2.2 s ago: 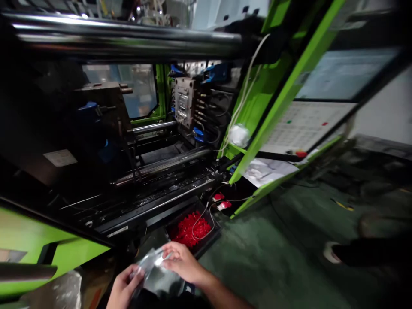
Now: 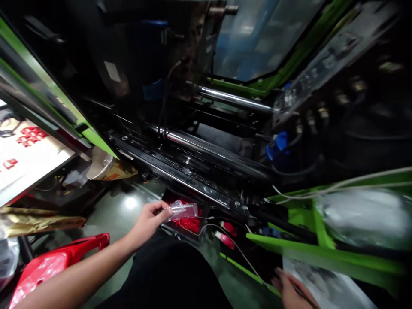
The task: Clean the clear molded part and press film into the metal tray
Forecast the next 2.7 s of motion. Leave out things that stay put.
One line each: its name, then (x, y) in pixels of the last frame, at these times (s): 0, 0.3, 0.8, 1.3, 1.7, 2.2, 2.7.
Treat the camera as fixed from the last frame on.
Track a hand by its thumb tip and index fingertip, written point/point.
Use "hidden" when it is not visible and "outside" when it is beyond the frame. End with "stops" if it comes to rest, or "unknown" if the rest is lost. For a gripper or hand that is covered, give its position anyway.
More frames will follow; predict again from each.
clear molded plastic part: (183, 210) (199, 220) (210, 240) (214, 245) (208, 237) (175, 221) (110, 195)
metal rod with white suction tip and hose: hidden (268, 293) outside outside outside (207, 249) (127, 209)
left hand: (173, 209)/(170, 215) (189, 221)/(187, 225) (196, 247)/(196, 250) (201, 261)/(205, 261) (194, 232)/(201, 232) (175, 218)/(175, 223) (111, 190)/(113, 197)

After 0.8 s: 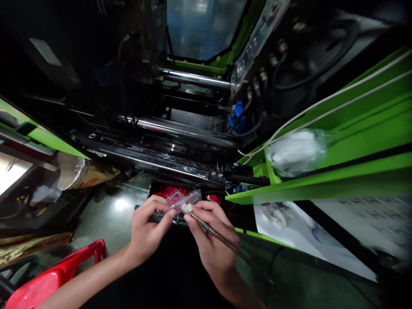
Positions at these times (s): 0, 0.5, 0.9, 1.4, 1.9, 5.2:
clear molded plastic part: (183, 202) (185, 204) (179, 199) (148, 194) (74, 189) hidden
metal rod with white suction tip and hose: (224, 240) (225, 242) (226, 235) (179, 208) (94, 195) (175, 20)
left hand: (172, 211)/(171, 213) (177, 221)/(179, 218) (168, 199)/(175, 198) (147, 191)/(149, 197) (74, 183)/(79, 190) unknown
right hand: (191, 218)/(188, 208) (193, 219)/(193, 213) (191, 216)/(188, 211) (161, 210)/(155, 208) (75, 198)/(72, 196) (165, 16)/(168, 13)

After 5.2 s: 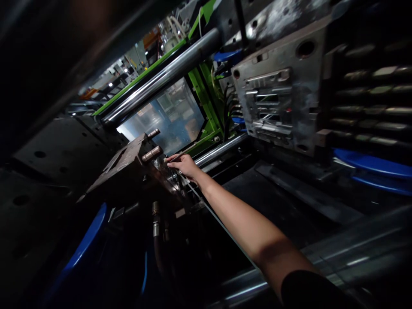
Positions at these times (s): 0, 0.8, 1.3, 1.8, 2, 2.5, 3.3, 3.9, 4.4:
metal rod with white suction tip and hose: (176, 159) (176, 159) (179, 154) (192, 187) outside outside hidden hidden hidden
right hand: (166, 165)/(167, 160) (165, 165)/(164, 163) (169, 159)/(170, 158) (177, 192)/(178, 189) outside outside unknown

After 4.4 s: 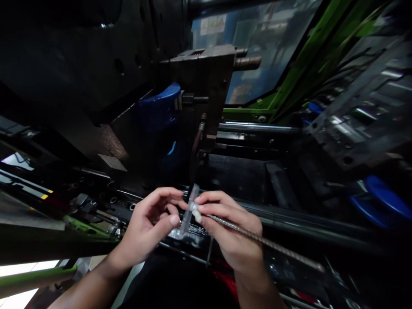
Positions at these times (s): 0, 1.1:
clear molded plastic part: (189, 210) (190, 221)
metal rod with white suction tip and hose: (254, 238) (255, 229)
left hand: (181, 216)/(183, 196) (188, 201)/(184, 209)
right hand: (198, 215)/(197, 211) (197, 224)/(200, 218)

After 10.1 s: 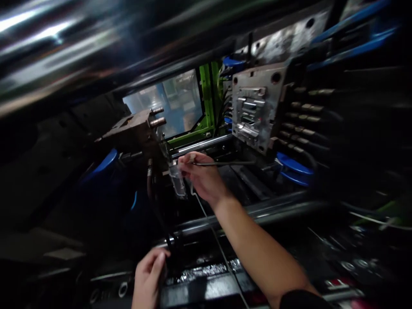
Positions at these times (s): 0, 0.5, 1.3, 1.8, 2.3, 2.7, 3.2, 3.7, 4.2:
clear molded plastic part: hidden (171, 286) (168, 279) (167, 284) (165, 286) (169, 283) (200, 299) outside outside
clear molded plastic part: (177, 180) (181, 216) (176, 217) (158, 200) (157, 202) (166, 204) (205, 209) (225, 217) (224, 219)
metal rod with white suction tip and hose: (220, 163) (224, 183) (231, 219) (215, 281) (211, 298) (217, 228) (215, 201) (238, 206) (240, 215)

